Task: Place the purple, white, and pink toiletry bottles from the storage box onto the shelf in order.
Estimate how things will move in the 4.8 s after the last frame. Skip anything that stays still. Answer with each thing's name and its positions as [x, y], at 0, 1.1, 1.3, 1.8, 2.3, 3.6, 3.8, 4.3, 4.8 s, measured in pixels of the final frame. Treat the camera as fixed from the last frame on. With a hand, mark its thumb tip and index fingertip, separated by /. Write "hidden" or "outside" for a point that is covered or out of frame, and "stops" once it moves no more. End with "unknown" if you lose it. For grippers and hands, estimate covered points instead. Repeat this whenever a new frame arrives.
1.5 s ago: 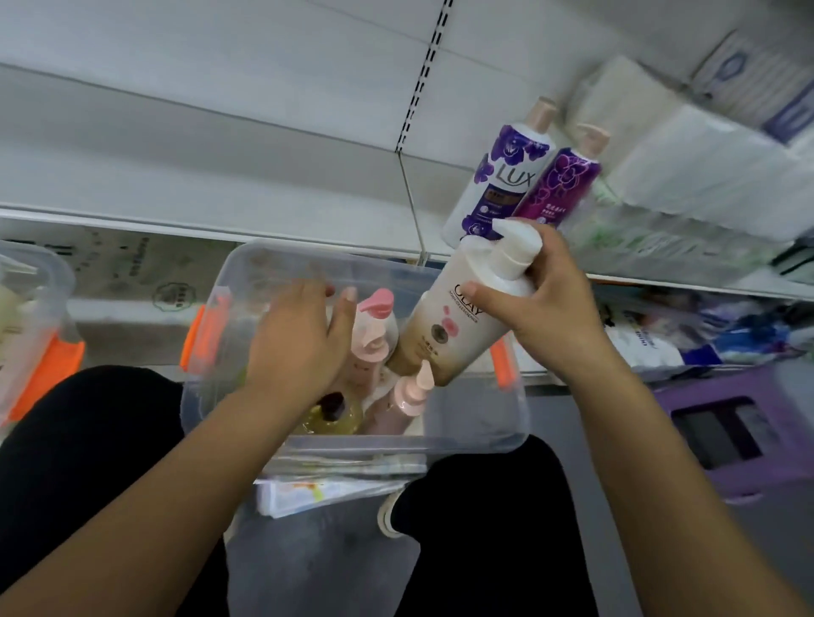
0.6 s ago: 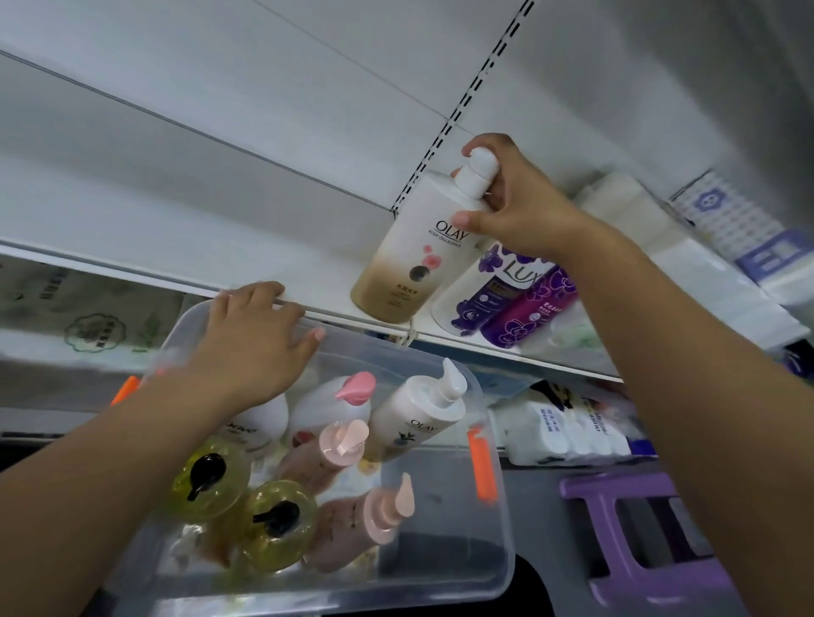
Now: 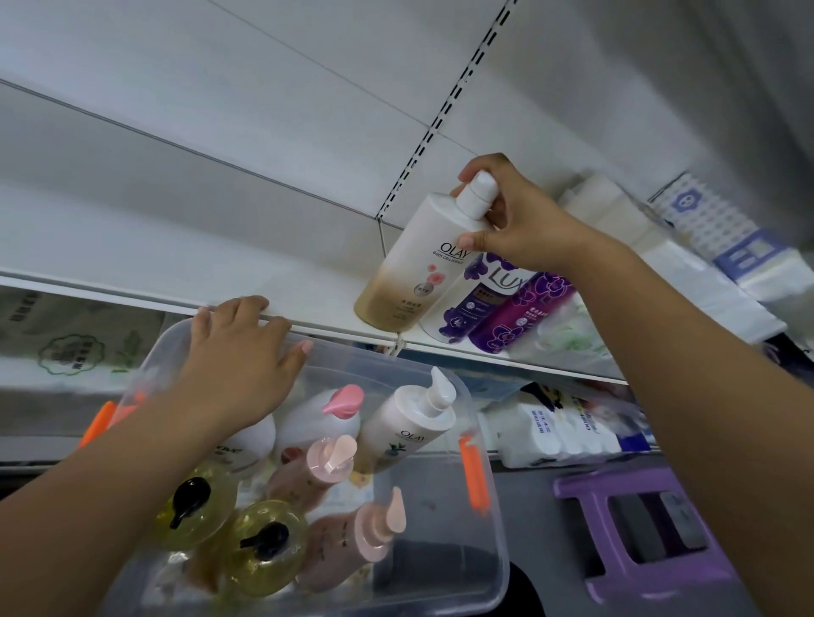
white Olay bottle with pink flower: [424, 258] [424, 277] stops
white Olay bottle with green leaf: [404, 426] [401, 429] [400, 428] [432, 409] [406, 300] [329, 234] [331, 235] [337, 235] [352, 241]
left hand: [305, 339]/[289, 324] [301, 348]/[284, 321] [303, 343]/[282, 321] [293, 337]/[274, 318] [253, 303]/[224, 342] [275, 320]/[273, 285] [278, 320]/[276, 290] [281, 327]/[275, 302] [255, 327]/[244, 316]
right hand: [461, 246]/[461, 185] [408, 443]/[431, 378] [403, 438]/[426, 382] [442, 412]/[461, 369] [432, 292]/[447, 247] [358, 215]/[372, 173] [365, 219]/[375, 182] [364, 220]/[378, 183] [405, 216]/[448, 164]

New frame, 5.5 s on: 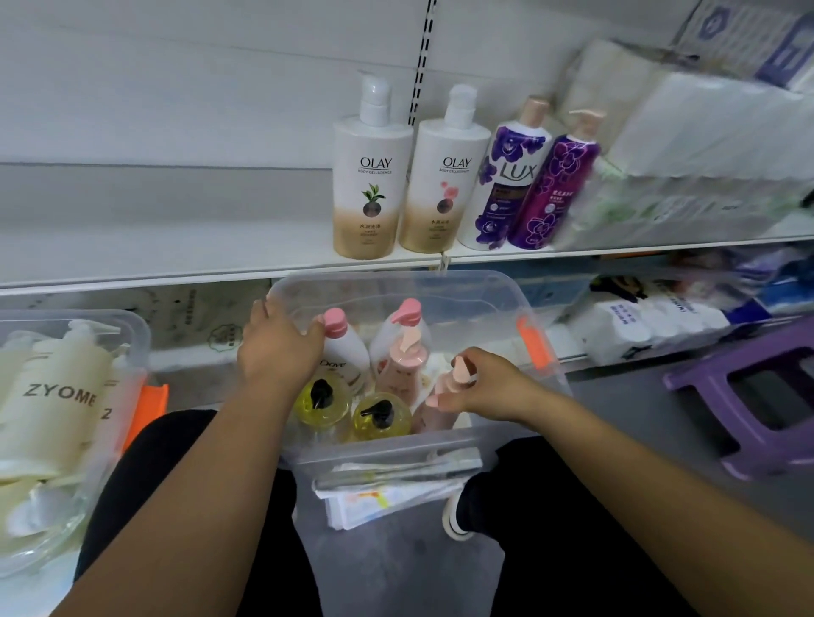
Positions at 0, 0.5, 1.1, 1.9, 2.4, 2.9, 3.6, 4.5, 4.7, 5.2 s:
white Dove bottle with pink pump: [396, 333] [396, 333] [396, 331] [334, 223] [268, 190] [279, 197] [283, 194] [279, 159] stops
left hand: [321, 316]/[273, 298] [314, 298]/[275, 291] [307, 280]/[273, 281] [348, 281]/[309, 231] [278, 246]/[233, 217] [280, 276]/[233, 254] [278, 279]/[230, 252] [265, 297]/[222, 258] [267, 298]/[217, 259] [269, 303]/[218, 258]
right hand: [427, 402]/[450, 376] [410, 318]/[417, 295] [401, 311]/[399, 299] [313, 153]/[313, 133] [238, 201]/[234, 123] [251, 201]/[265, 140] [268, 194]/[283, 134] [295, 255]/[298, 247] [315, 339]/[320, 305] [330, 355]/[325, 326]

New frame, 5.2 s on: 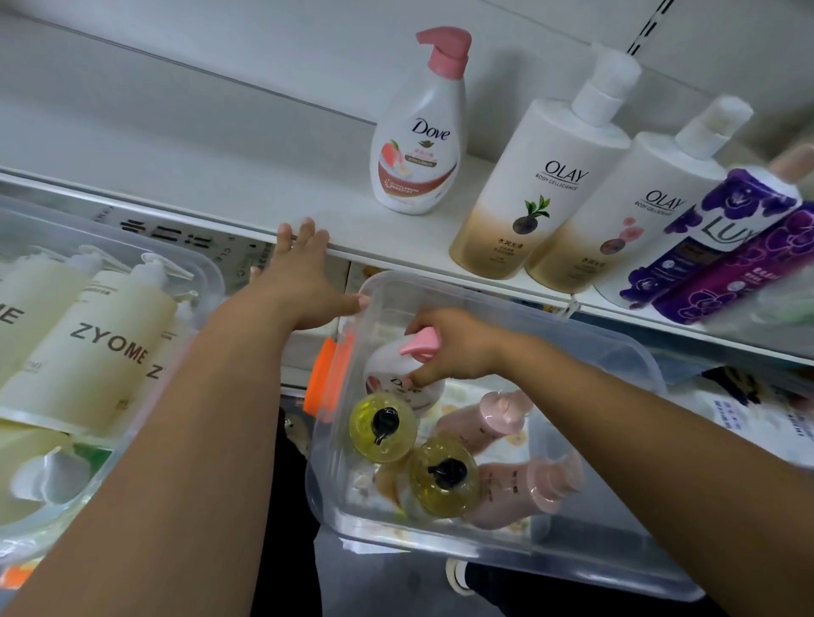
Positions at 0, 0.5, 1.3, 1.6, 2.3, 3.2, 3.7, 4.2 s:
white Dove bottle with pink pump: [404, 371] [445, 332] [398, 176] [399, 174] [411, 177] stops
slim pink pump bottle: [477, 425] [477, 425] [477, 425] [477, 425] [477, 425] [487, 425] [515, 410] [516, 407]
left hand: [363, 298]/[320, 225] [361, 289]/[318, 226] [335, 225]/[322, 220] [331, 222]/[323, 215] [347, 226]/[324, 220] [391, 352]/[341, 323] [395, 351]/[335, 320] [537, 475]/[512, 392]
right hand: [411, 380]/[412, 340] [454, 338]/[465, 277] [406, 157]/[407, 65] [398, 178]/[447, 89] [411, 206]/[448, 154] [493, 456]/[503, 410] [540, 400]/[561, 364] [571, 330]/[577, 288]

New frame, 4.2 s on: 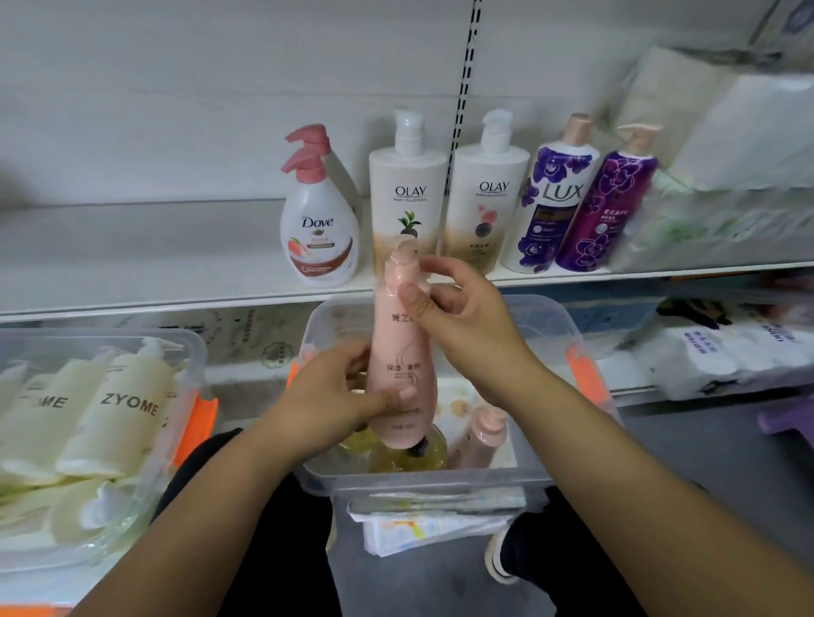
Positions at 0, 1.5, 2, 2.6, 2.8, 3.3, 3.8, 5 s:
slim pink pump bottle: [402, 356] [237, 200] [247, 189] [245, 179] stops
slim pink pump bottle: [477, 440] [477, 440] [477, 440] [477, 440] [477, 440] [482, 434] [487, 394] [223, 232]
left hand: [416, 393]/[402, 349] [245, 229]/[237, 206] [253, 217]/[247, 198] [249, 256]/[249, 266] [319, 303]/[290, 309] [366, 369]/[307, 339] [375, 366]/[345, 330] [238, 251]/[217, 231]
right hand: [401, 289]/[413, 263] [245, 305]/[280, 290] [253, 306]/[281, 292] [321, 318]/[321, 299] [399, 344]/[401, 332] [460, 440]/[484, 414] [484, 381]/[514, 346] [291, 301]/[325, 294]

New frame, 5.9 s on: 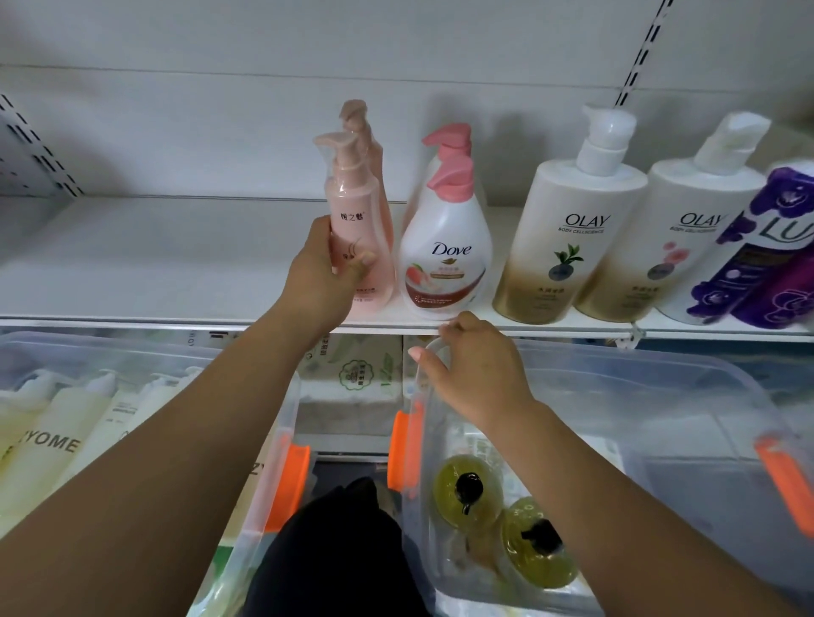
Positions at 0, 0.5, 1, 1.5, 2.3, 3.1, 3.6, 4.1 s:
yellow bottle with black pump: [539, 543] [539, 543] [539, 538] [547, 524] [533, 505] [261, 302] [277, 270] [284, 264]
left hand: [367, 253]/[354, 229] [365, 279]/[306, 261] [453, 424]/[411, 424] [465, 436]/[400, 416] [583, 540]/[562, 446] [283, 303]/[237, 273] [303, 287]/[253, 244] [298, 299]/[263, 257]
right hand: [416, 345]/[442, 339] [462, 358]/[471, 335] [536, 588]/[524, 511] [523, 538]/[546, 495] [566, 400]/[542, 423] [350, 339]/[375, 320] [364, 340]/[391, 334] [348, 349]/[377, 328]

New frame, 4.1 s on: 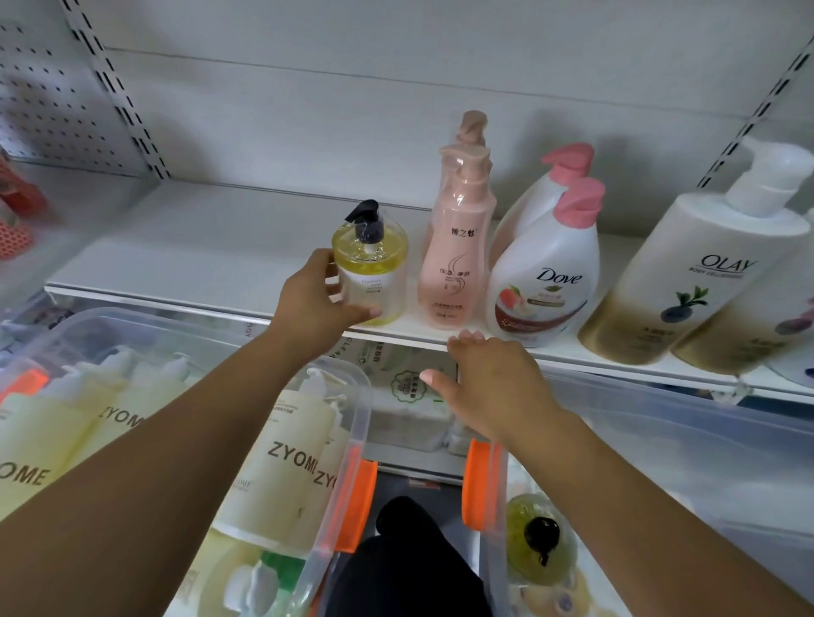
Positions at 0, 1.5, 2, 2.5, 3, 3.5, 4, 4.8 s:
yellow bottle with black pump: [370, 270] [391, 226] stops
yellow bottle with black pump: [539, 539] [539, 539] [542, 543] [545, 528] [633, 528] [633, 548] [476, 434] [369, 289]
left hand: [382, 308]/[349, 260] [469, 351]/[428, 346] [520, 480]/[506, 485] [510, 479]/[500, 483] [615, 494]/[569, 449] [664, 570]/[603, 500] [476, 417]/[481, 408] [395, 314]/[362, 261]
right hand: [428, 367]/[454, 346] [544, 384]/[534, 390] [552, 605]/[531, 487] [547, 578]/[535, 486] [697, 506]/[639, 477] [716, 460]/[615, 490] [558, 377]/[530, 404] [434, 376]/[464, 361]

